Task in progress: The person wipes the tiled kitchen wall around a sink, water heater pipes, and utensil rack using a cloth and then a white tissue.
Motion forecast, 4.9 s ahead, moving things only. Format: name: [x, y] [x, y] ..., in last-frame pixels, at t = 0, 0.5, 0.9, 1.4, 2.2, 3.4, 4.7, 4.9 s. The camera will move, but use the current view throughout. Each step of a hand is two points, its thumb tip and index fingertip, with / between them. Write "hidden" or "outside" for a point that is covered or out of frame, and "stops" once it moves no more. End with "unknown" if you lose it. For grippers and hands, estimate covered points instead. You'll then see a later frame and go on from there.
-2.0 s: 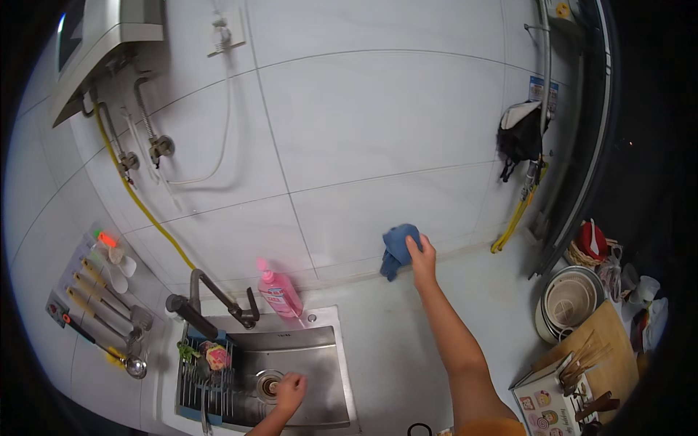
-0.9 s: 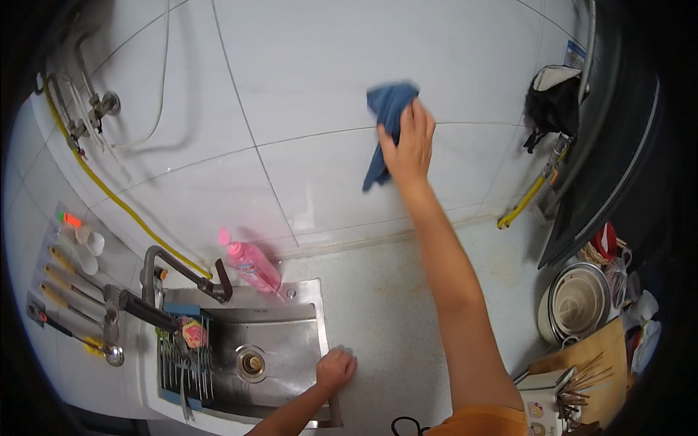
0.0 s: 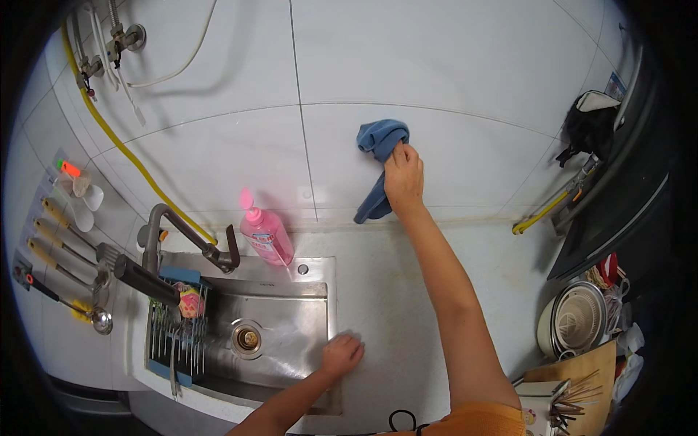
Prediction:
blue cloth: [382, 147] [370, 189] [370, 193] [371, 118] [422, 3] [329, 32] [350, 174] [374, 225]
left hand: [363, 344]/[357, 347] [361, 346]/[356, 348] [362, 346]/[356, 348] [362, 343]/[354, 347] [332, 352]/[330, 352] [332, 384]/[333, 384] [331, 392]/[328, 390] [332, 392]/[328, 391]
right hand: [387, 162]/[389, 150] [374, 206]/[373, 195] [375, 211]/[374, 201] [379, 143]/[373, 130] [420, 9]/outside [342, 47]/[342, 50] [361, 187]/[354, 183] [377, 233]/[375, 233]

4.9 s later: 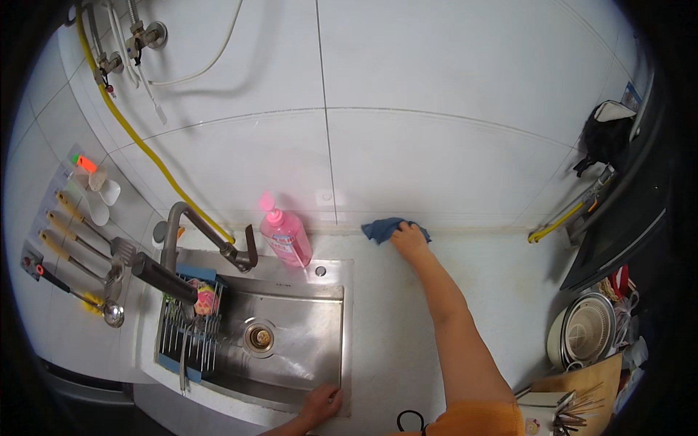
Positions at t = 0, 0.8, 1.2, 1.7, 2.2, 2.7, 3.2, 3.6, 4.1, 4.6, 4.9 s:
blue cloth: [389, 230] [399, 255] [371, 359] [273, 416] [231, 423] [155, 381] [163, 356] [155, 369] stops
left hand: [341, 394]/[338, 393] [341, 391]/[337, 392] [342, 384]/[338, 383] [272, 430]/[253, 401] [235, 423]/[224, 402] [156, 380]/[148, 371] [160, 350]/[155, 343] [168, 343]/[166, 335] [347, 425]/[352, 422] outside outside
right hand: [392, 238]/[390, 238] [398, 276]/[395, 261] [385, 371]/[379, 362] [293, 410]/[287, 397] [252, 408]/[242, 397] [370, 409]/[368, 399] outside/[389, 432] outside outside outside outside

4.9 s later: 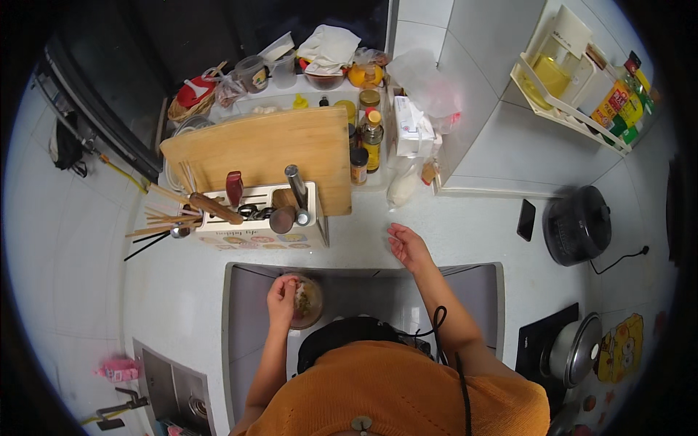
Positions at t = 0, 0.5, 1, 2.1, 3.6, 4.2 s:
white knife and utensil holder: [262, 221] [262, 221] [262, 221] [221, 226] [197, 232] [196, 231]
wooden cutting board: [267, 155] [267, 155] [267, 155] [230, 169] [204, 178] [179, 190]
left hand: [293, 281]/[297, 280] [320, 265]/[322, 263] [295, 264]/[292, 259] [231, 261]/[210, 235] [237, 267]/[214, 266] [240, 253]/[214, 252]
right hand: [397, 232]/[392, 225] [392, 209]/[386, 202] [342, 223]/[331, 202] [277, 249]/[276, 208] [275, 209]/[269, 194] [249, 223]/[250, 216]

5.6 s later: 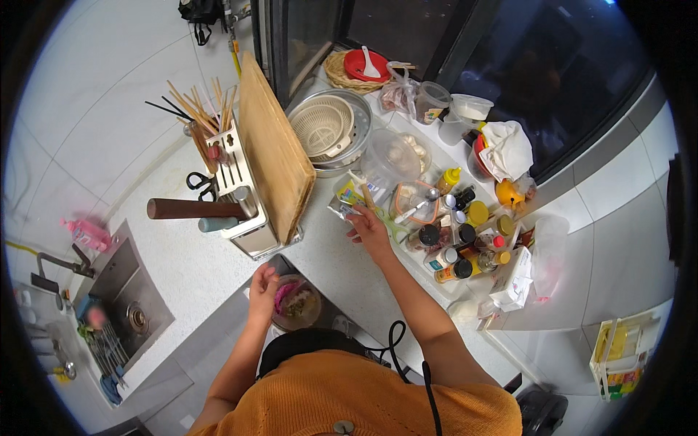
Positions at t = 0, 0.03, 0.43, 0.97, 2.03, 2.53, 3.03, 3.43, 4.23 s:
clear plastic bowl: [393, 156] [393, 156] [399, 157] [394, 155] [427, 318] stops
wooden-handled peeler: [364, 191] [364, 191] [364, 191] [364, 191] [364, 191] [364, 191] [365, 189] [416, 194] [423, 197]
left hand: [274, 278]/[267, 263] [276, 277]/[268, 263] [273, 285]/[268, 273] [283, 285]/[281, 276] [340, 204]/[336, 209] [335, 213]/[331, 216] [331, 217]/[329, 219] [342, 206]/[340, 201] [365, 206]/[375, 195]
right hand: [353, 220]/[353, 206] [352, 219]/[353, 205] [386, 192]/[386, 186] [406, 174]/[401, 180] [452, 343]/[449, 350] [418, 258]/[419, 259] [360, 205]/[372, 207] [412, 217]/[421, 220] [432, 198]/[435, 196]

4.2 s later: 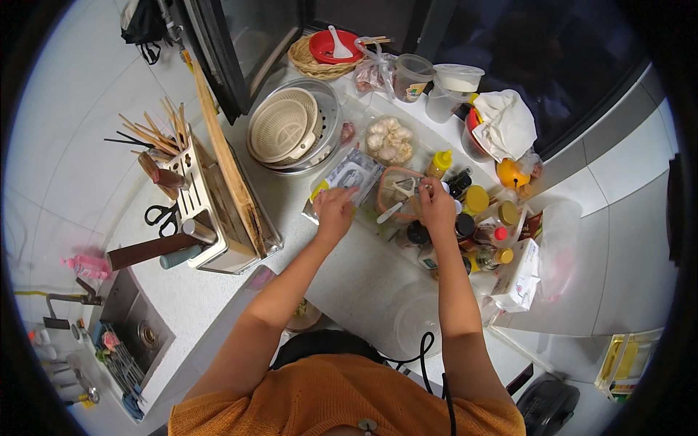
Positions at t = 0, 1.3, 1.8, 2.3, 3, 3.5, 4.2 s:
white tissue wipe: hidden hidden hidden [362, 178] [374, 212] [352, 225] [390, 270]
left hand: [346, 204]/[356, 191] [318, 219]/[315, 203] [321, 222]/[316, 203] [324, 225]/[317, 202] [302, 261]/[297, 244] [271, 298]/[267, 287] [270, 301]/[270, 293]
right hand: [420, 188]/[424, 185] [355, 183]/[357, 182] [351, 182]/[354, 177] [382, 154]/[383, 153] [403, 175]/[396, 174] [355, 182]/[354, 179] [416, 234]/[407, 223]

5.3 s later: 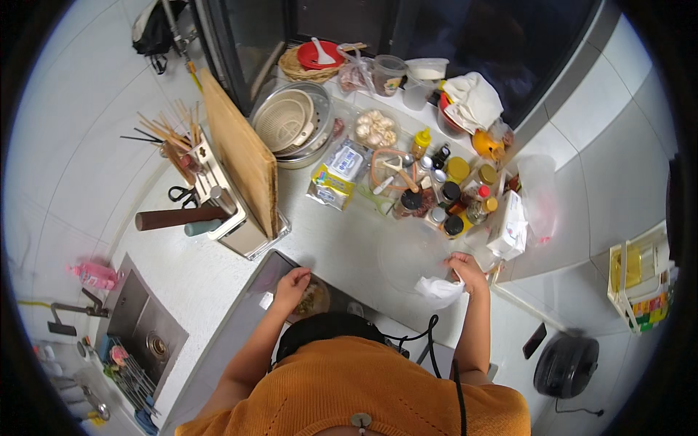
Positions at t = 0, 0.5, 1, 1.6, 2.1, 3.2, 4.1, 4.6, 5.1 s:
clear plastic bowl: [414, 253] [361, 144] [348, 156] [348, 156] [348, 156] hidden hidden hidden hidden
white tissue wipe: [438, 289] [373, 193] [324, 263] [163, 286] [165, 286] [96, 233] [54, 193] [58, 180] [49, 163]
left hand: [307, 277]/[308, 271] [271, 297]/[273, 292] [248, 306]/[249, 299] [217, 355]/[217, 350] [168, 367]/[166, 363] [145, 358]/[143, 355] [49, 242]/[38, 232] [51, 239]/[36, 229] [54, 234]/[33, 227]
right hand: [446, 263]/[446, 265] [386, 172]/[380, 174] [320, 232]/[315, 234] [177, 278]/[171, 274] [150, 265]/[150, 268] [97, 223]/[90, 224] [53, 176]/[46, 168] [64, 174]/[55, 162] [53, 163]/[48, 148]

